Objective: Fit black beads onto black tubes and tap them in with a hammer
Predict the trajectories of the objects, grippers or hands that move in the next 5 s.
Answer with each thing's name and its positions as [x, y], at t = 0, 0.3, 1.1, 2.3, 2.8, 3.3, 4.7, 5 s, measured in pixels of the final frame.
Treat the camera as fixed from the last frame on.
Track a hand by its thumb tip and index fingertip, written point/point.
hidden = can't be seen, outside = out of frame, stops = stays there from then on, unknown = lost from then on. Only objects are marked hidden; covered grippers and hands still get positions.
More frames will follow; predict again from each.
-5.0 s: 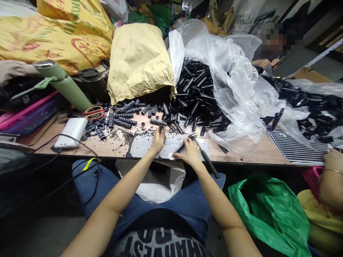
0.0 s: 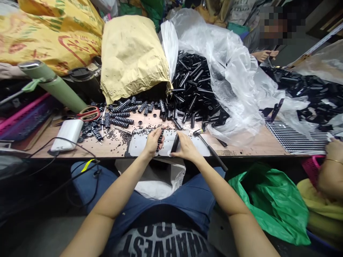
small hammer with black handle: [210, 149] [210, 149] [210, 149] [173, 154] [193, 153] [200, 149] stops
black bead-studded tube piece: [160, 139] [163, 143] [171, 144] hidden [171, 143] hidden hidden hidden
black bead-studded tube piece: hidden hidden hidden hidden hidden [143, 109] [136, 139] [135, 147]
left hand: [162, 128]/[166, 127] [165, 131]/[168, 131] [174, 144]/[174, 136] [177, 153]/[177, 140] [166, 149]/[173, 144] [145, 113]/[146, 114] [128, 148]/[131, 149] [134, 143]/[136, 146]
right hand: [171, 153]/[176, 130] [168, 160]/[173, 131] [167, 153]/[172, 134] [175, 156]/[176, 160] [194, 153]/[194, 158] [197, 147]/[200, 149] [143, 127]/[142, 126] [155, 114]/[153, 116]

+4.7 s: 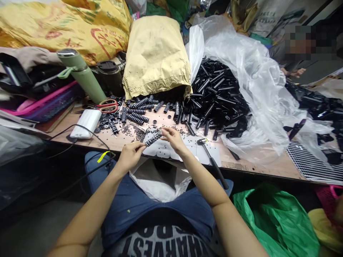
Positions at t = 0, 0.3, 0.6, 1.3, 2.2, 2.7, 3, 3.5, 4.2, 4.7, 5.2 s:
black bead-studded tube piece: [153, 139] [151, 147] [162, 141] [161, 139] [150, 135] [152, 135] [145, 138] [148, 133] [174, 139] [182, 144] [175, 144]
left hand: [144, 147]/[146, 149] [151, 143]/[151, 146] [168, 140]/[168, 138] [165, 139]/[165, 135] [155, 133]/[155, 128] [157, 134]/[155, 127] [142, 127]/[148, 129] [151, 130]/[152, 126] [177, 140]/[178, 132] [183, 144]/[182, 144] [180, 133]/[183, 131]
right hand: [162, 128]/[160, 127] [171, 116]/[168, 117] [167, 126]/[168, 122] [165, 136]/[165, 131] [157, 132]/[155, 128] [160, 136]/[154, 134] [150, 110]/[150, 112] [154, 126]/[154, 123] [184, 137]/[181, 131] [188, 142]/[183, 140] [177, 160]/[188, 130]

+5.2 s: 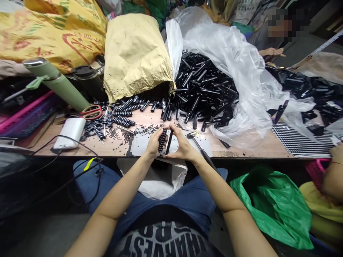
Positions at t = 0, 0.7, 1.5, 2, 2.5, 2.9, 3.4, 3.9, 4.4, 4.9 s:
small hammer with black handle: [203, 152] [203, 152] [202, 151] [190, 154] [171, 155] [194, 147] [203, 148] [206, 152] stops
black bead-studded tube piece: [162, 141] [168, 146] [171, 143] [169, 142] [169, 150] [168, 156] hidden hidden hidden hidden
smooth black tube piece: [169, 142] [170, 145] [173, 143] [171, 142] [171, 149] [170, 156] hidden hidden hidden hidden
smooth black tube piece: hidden hidden hidden hidden hidden hidden [168, 119] [176, 139] [176, 141] [174, 137]
black bead-studded tube piece: hidden hidden hidden hidden hidden [163, 108] [163, 108] [163, 108] [163, 103] [151, 139]
left hand: [164, 129]/[168, 127] [172, 132]/[173, 134] [168, 145]/[174, 140] [167, 145]/[174, 140] [176, 155]/[176, 141] [168, 154]/[171, 151] [168, 124]/[167, 127] [171, 128]/[169, 129] [164, 107]/[162, 101] [155, 141]/[154, 136]
right hand: [165, 156]/[171, 124] [167, 157]/[169, 129] [195, 149]/[200, 145] [191, 154]/[190, 157] [171, 158]/[171, 160] [194, 148]/[194, 150] [189, 142]/[194, 133] [173, 148]/[179, 127] [174, 152]/[177, 133] [169, 144]/[175, 128]

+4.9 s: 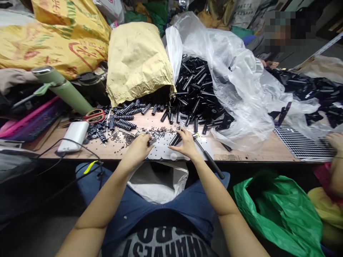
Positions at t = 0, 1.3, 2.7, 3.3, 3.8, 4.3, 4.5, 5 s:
small hammer with black handle: [207, 155] [207, 155] [159, 162] [208, 152] [210, 154] stops
smooth black tube piece: [174, 140] [165, 149] hidden hidden hidden hidden hidden hidden
black bead-studded tube piece: [151, 142] [162, 152] hidden hidden hidden hidden hidden hidden
smooth black tube piece: [177, 141] [179, 138] [179, 138] [180, 137] [182, 147] [180, 153] [178, 152] [171, 149]
black bead-studded tube piece: hidden hidden hidden hidden [153, 111] [157, 106] [154, 113] [159, 140]
left hand: [155, 144]/[154, 140] [167, 136]/[169, 138] [165, 157]/[166, 144] [177, 144]/[177, 145] [176, 145]/[177, 138] [159, 111]/[157, 102] [160, 115]/[159, 110] [162, 129]/[165, 125]
right hand: [169, 147]/[175, 131] [162, 162]/[165, 135] [160, 163]/[162, 167] [205, 146]/[207, 148] [189, 146]/[177, 144] [173, 162]/[181, 141] [172, 161]/[182, 138] [165, 164]/[173, 133]

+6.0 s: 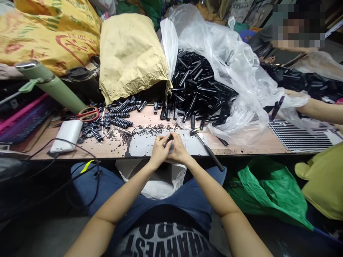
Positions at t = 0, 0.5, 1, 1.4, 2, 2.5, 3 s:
small hammer with black handle: [207, 148] [206, 146] [180, 136] [175, 134] [175, 135] [174, 135] [184, 140]
smooth black tube piece: [170, 140] [169, 140] [168, 141] [164, 142] [163, 143] [162, 143] [168, 141]
black bead-studded tube piece: [168, 141] [168, 142] [167, 143] [163, 144] [163, 145] [161, 145] [167, 142]
left hand: [170, 140]/[170, 133] [164, 145]/[170, 139] [163, 145]/[170, 139] [159, 147]/[161, 140] [158, 147]/[157, 142] [158, 147]/[156, 143] [162, 146]/[169, 140]
right hand: [165, 152]/[169, 132] [206, 148]/[209, 148] [176, 142]/[178, 141] [170, 138]/[172, 140] [170, 139]/[171, 140] [170, 138]/[170, 138] [184, 143]/[183, 146]

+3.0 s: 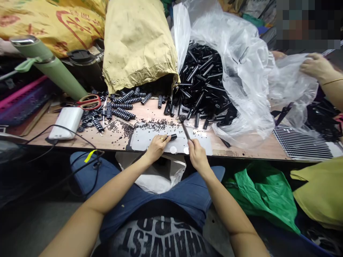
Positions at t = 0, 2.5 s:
small hammer with black handle: [189, 138] [197, 144]
right hand: [187, 141]/[186, 144] [193, 139]/[192, 139]

